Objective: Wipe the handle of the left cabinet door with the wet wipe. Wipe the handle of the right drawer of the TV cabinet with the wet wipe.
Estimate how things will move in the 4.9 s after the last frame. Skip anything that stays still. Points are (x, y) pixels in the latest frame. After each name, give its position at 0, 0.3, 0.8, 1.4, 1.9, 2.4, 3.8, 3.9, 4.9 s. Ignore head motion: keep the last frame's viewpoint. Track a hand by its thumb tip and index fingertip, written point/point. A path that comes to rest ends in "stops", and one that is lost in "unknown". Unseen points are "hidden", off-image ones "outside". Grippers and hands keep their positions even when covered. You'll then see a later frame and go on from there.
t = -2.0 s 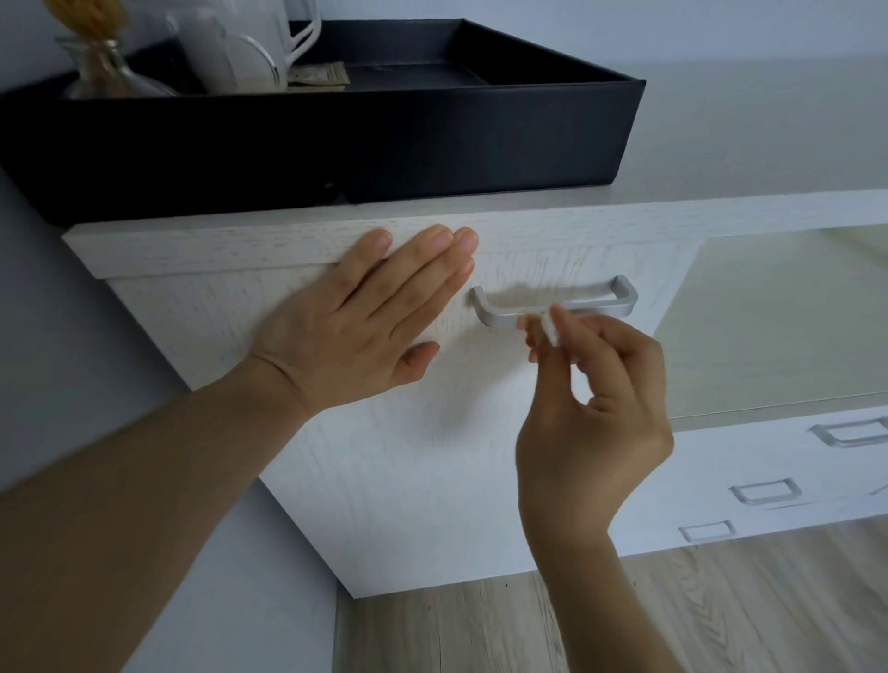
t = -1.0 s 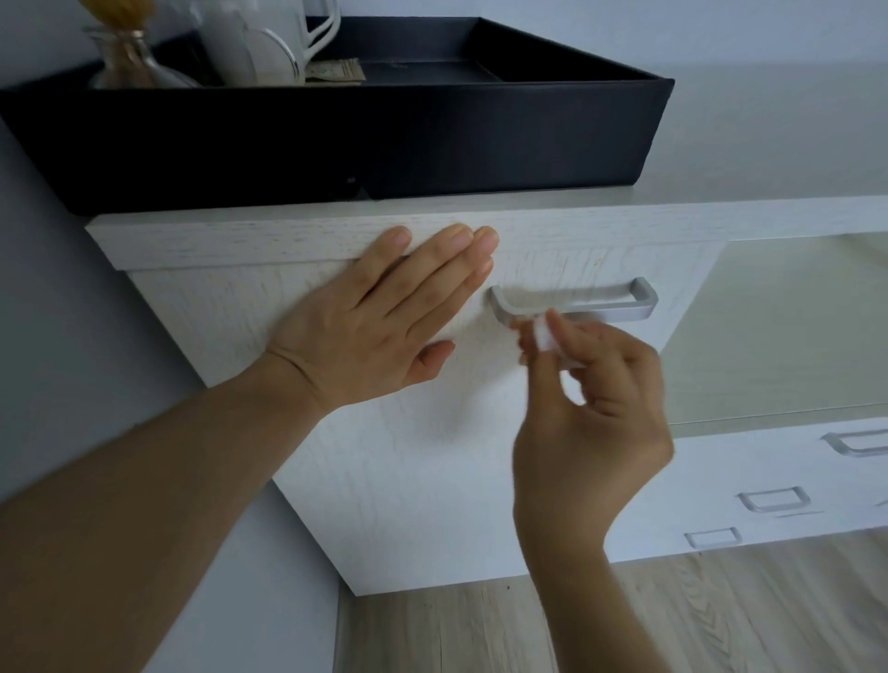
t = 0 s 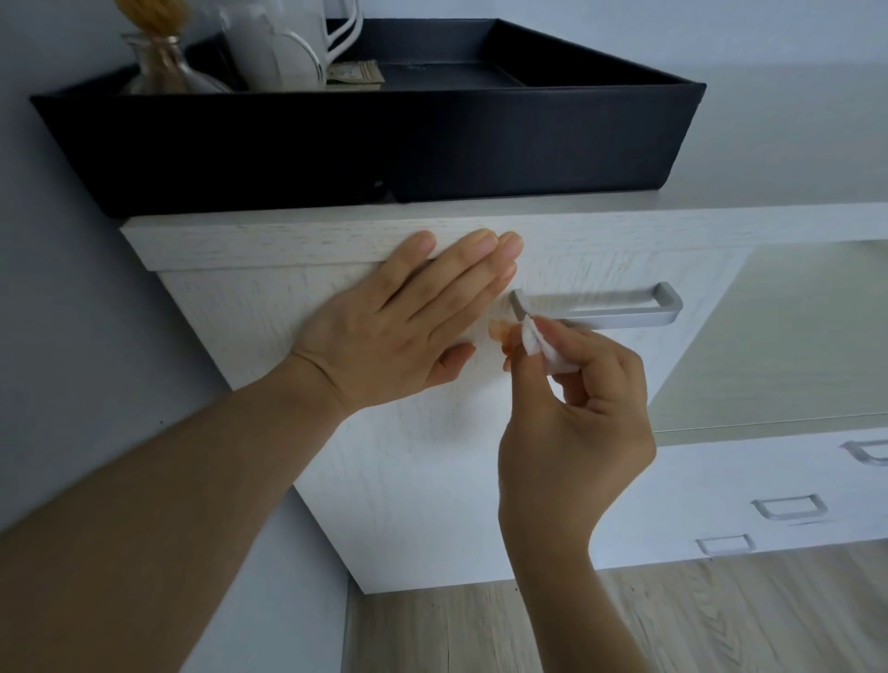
orange-stained white wet wipe: (533, 341) (614, 341) (716, 324) (649, 333) (748, 222) hidden hidden hidden hidden
left hand: (478, 332)/(511, 245) (474, 328)/(503, 240) (471, 324)/(498, 238) (463, 321)/(486, 238) (507, 346)/(522, 240) unknown
right hand: (524, 331)/(536, 322) (608, 325)/(639, 319) (708, 309)/(713, 297) (674, 317)/(655, 314) (766, 196)/(730, 197) unknown

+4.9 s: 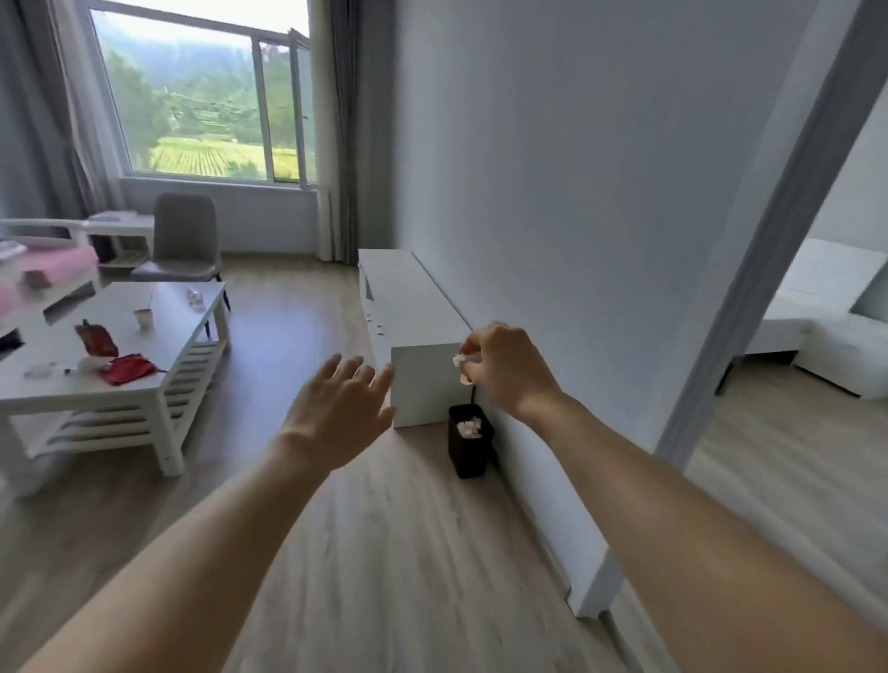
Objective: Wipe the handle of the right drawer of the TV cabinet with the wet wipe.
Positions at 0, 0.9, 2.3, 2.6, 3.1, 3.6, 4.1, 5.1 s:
orange-stained white wet wipe: (463, 365) (330, 237) (372, 227) (384, 245) (379, 298) (378, 319) (375, 330) (377, 334)
left hand: (399, 403)/(393, 354) (298, 248)/(300, 233) (351, 243)/(358, 234) (367, 264)/(377, 257) (371, 305)/(383, 304) (381, 326)/(385, 315) stops
right hand: (461, 356)/(463, 360) (329, 233)/(329, 237) (373, 226)/(372, 228) (386, 245)/(383, 245) (381, 297)/(379, 298) (380, 318)/(379, 317) (377, 328)/(375, 327) (378, 333)/(377, 331)

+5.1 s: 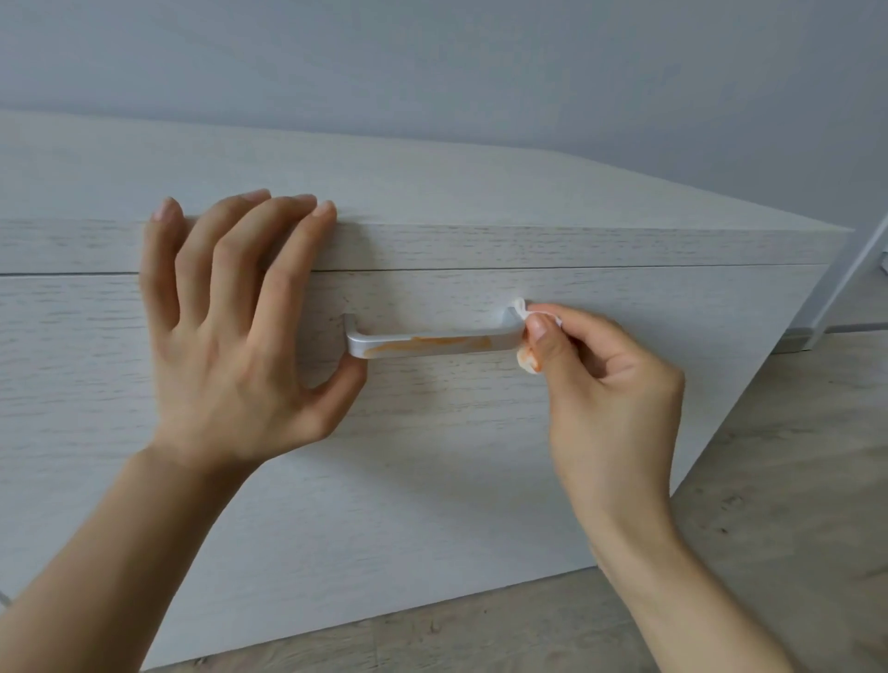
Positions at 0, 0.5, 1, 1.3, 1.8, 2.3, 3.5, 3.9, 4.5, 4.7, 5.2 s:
orange-stained white wet wipe: (529, 340) (502, 351) (513, 355) (511, 353) (458, 362) (516, 352) (470, 362) (471, 357) (465, 354) (462, 360) (460, 363)
right hand: (534, 323)/(524, 317) (511, 347)/(514, 320) (523, 341)/(520, 318) (529, 346)/(524, 322) (480, 346)/(473, 329) (527, 326)/(524, 311) (486, 346)/(480, 324) (482, 342)/(473, 323) (470, 331)/(463, 328) (468, 340)/(466, 326) (467, 346)/(457, 332)

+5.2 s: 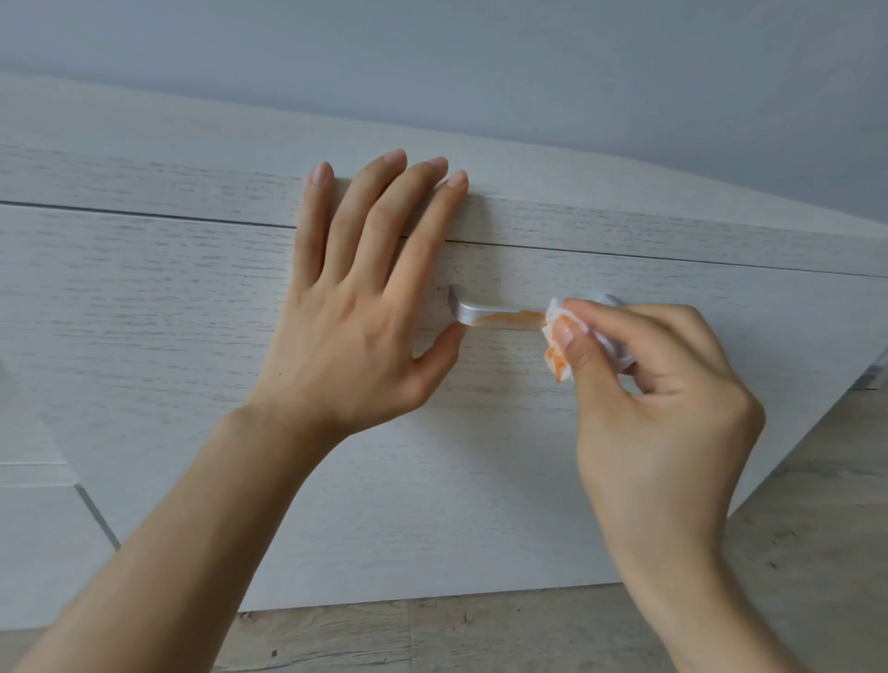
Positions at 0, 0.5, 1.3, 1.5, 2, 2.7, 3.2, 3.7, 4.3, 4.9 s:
orange-stained white wet wipe: (561, 340) (557, 336) (547, 337) (524, 338) (551, 333) (521, 340) (511, 343) (506, 342) (485, 347) (494, 350)
left hand: (456, 297)/(428, 166) (457, 295)/(429, 163) (443, 300)/(427, 163) (429, 304)/(418, 165) (417, 306)/(404, 170) stops
right hand: (569, 325)/(561, 309) (566, 313)/(560, 303) (560, 317)/(545, 305) (539, 320)/(526, 308) (554, 311)/(543, 293) (529, 318)/(521, 300) (523, 326)/(521, 306) (519, 325)/(516, 300) (506, 330)/(508, 302) (508, 314)/(504, 314)

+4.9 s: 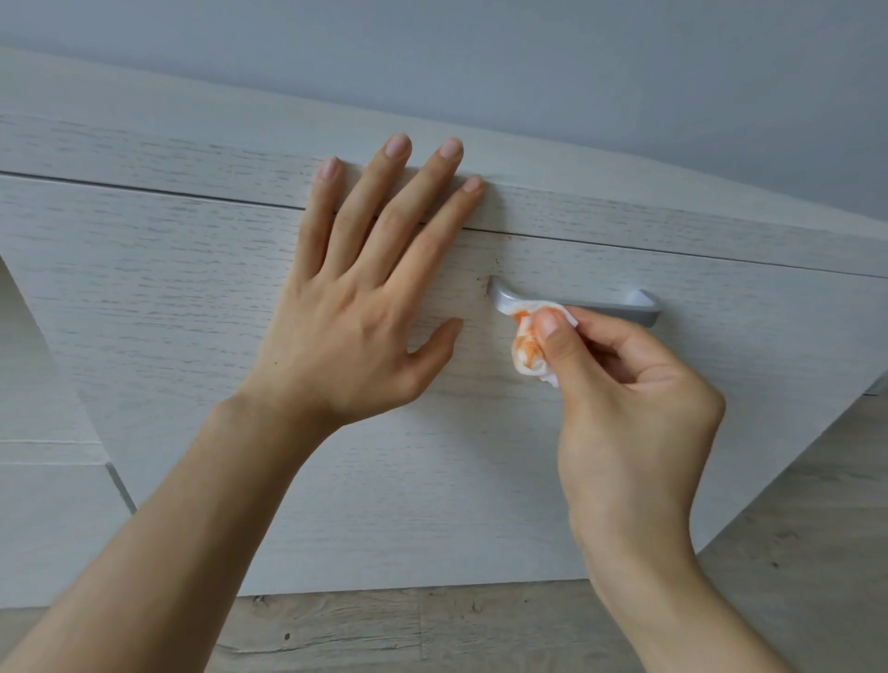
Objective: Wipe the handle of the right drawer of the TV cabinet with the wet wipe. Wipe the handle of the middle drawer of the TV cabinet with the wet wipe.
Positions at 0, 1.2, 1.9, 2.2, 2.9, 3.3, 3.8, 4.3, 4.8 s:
orange-stained white wet wipe: (536, 341) (104, 352) outside outside outside outside outside outside outside
left hand: (452, 297)/(449, 163) outside outside outside outside outside outside outside outside
right hand: (550, 306)/(548, 306) (94, 326)/(91, 339) outside outside outside outside outside outside outside

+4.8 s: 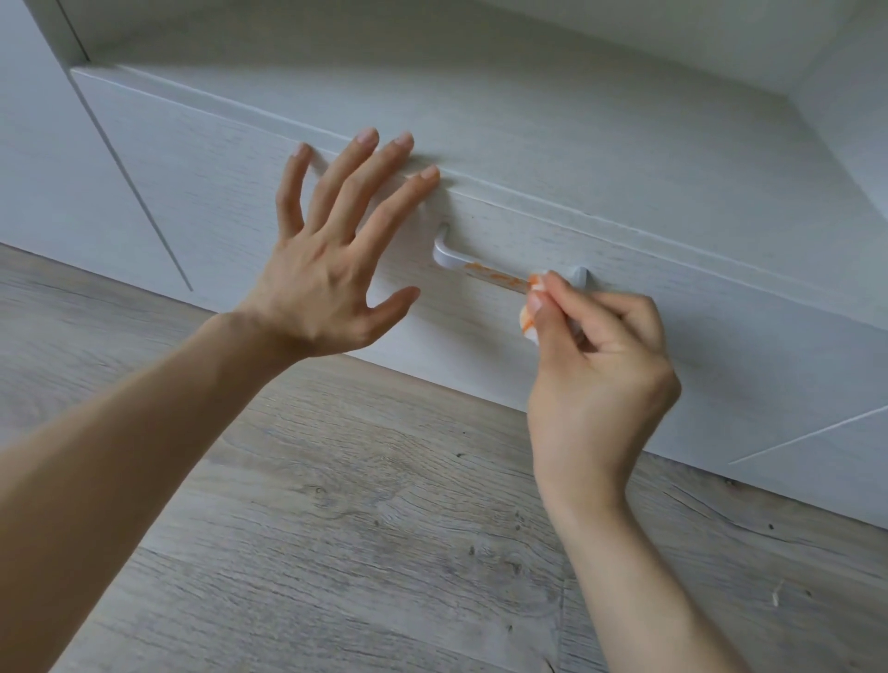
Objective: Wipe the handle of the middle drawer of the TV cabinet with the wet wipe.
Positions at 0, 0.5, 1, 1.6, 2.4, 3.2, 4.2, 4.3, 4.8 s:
orange-stained white wet wipe: (534, 305) (568, 310) (560, 306) (541, 275) (506, 276) (520, 283) (466, 261) (495, 273) (466, 255)
right hand: (536, 295)/(547, 272) (584, 304)/(596, 273) (584, 293)/(589, 269) (564, 266)/(561, 244) (509, 278)/(515, 255) (517, 274)/(519, 261) (474, 260)/(471, 241) (496, 274)/(499, 246) (463, 258)/(464, 238)

